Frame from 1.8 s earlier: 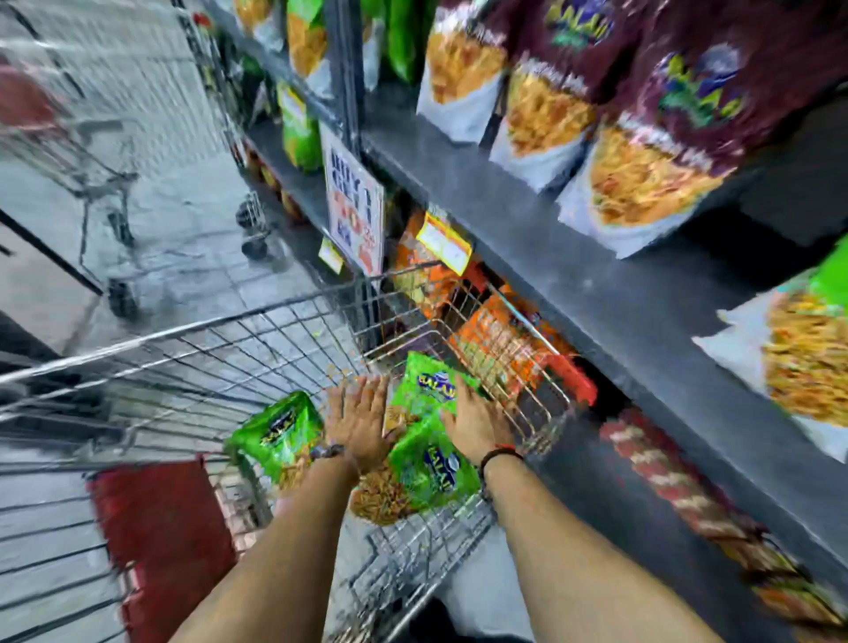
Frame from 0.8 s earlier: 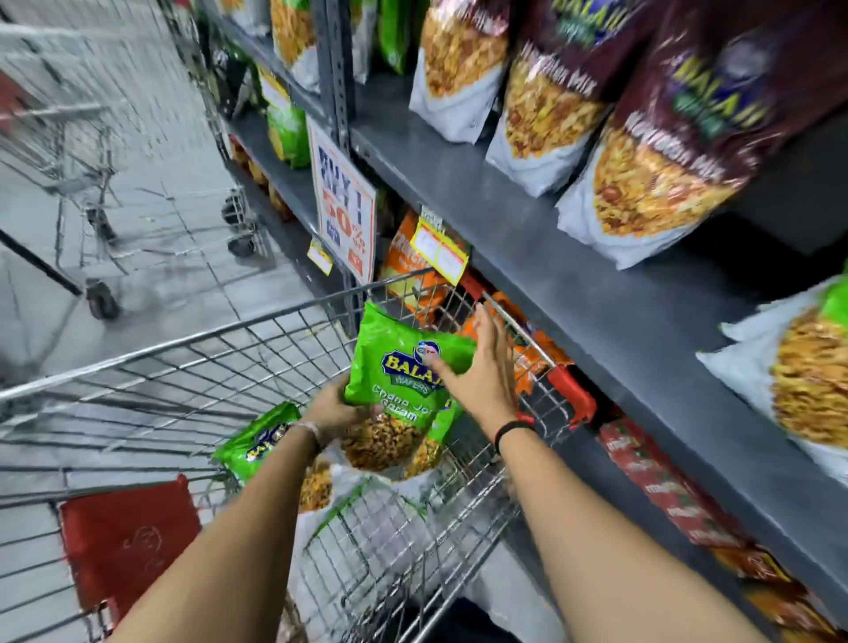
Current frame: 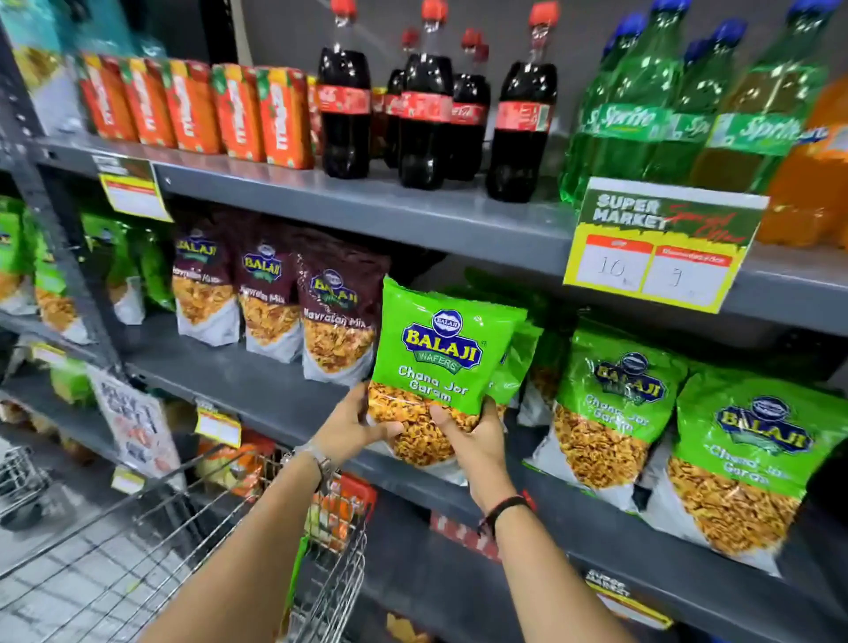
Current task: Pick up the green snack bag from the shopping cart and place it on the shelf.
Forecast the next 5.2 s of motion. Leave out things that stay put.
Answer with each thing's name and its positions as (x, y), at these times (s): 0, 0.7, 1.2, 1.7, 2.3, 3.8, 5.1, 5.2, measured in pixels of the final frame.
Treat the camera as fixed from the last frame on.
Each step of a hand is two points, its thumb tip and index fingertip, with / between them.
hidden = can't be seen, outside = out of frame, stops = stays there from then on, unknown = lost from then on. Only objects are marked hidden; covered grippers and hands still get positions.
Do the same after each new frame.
green Balaji snack bag: (435, 378) (432, 395) stops
green Balaji snack bag: (295, 567) (295, 567) (295, 567) (253, 601) (257, 599) (552, 429) hidden hidden
left hand: (399, 427)/(389, 388) (406, 431)/(400, 404) (310, 480)/(297, 456) (216, 601)/(190, 583) (212, 635)/(209, 605) (510, 459)/(508, 421) outside outside
right hand: (427, 410)/(454, 390) (430, 420)/(464, 405) (380, 452)/(390, 446) (262, 575)/(287, 560) (269, 600)/(274, 586) (578, 445)/(611, 419) (144, 621)/(159, 581) outside/(151, 620)

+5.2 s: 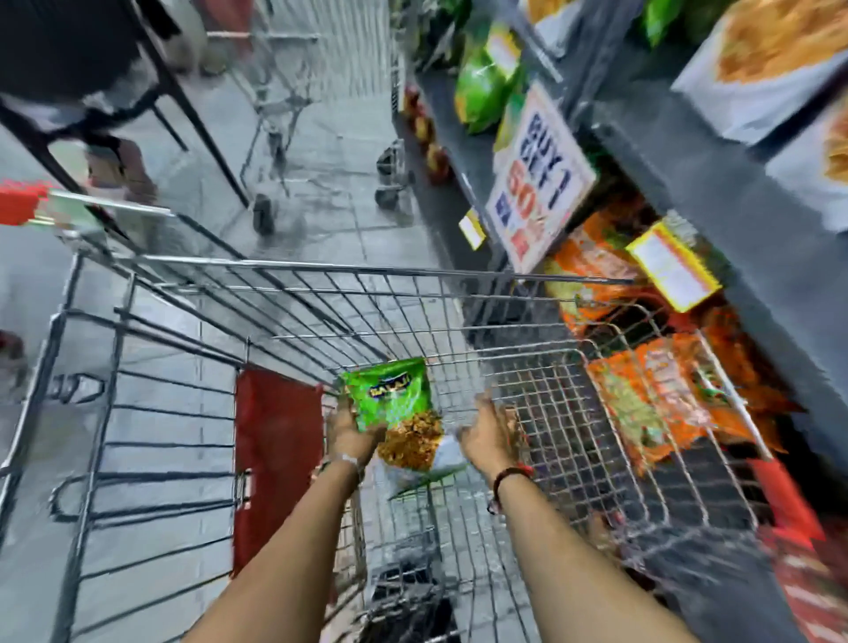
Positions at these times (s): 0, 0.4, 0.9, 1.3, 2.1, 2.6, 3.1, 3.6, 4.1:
green Balaji snack bag: (401, 422) (400, 425) (425, 411) (644, 361) hidden hidden hidden hidden hidden
left hand: (384, 425)/(360, 414) (390, 443)/(371, 429) (410, 436)/(392, 402) (628, 428)/(597, 344) unknown
right hand: (456, 421)/(479, 394) (416, 428)/(437, 404) (446, 431)/(460, 404) (682, 430)/(754, 382) unknown

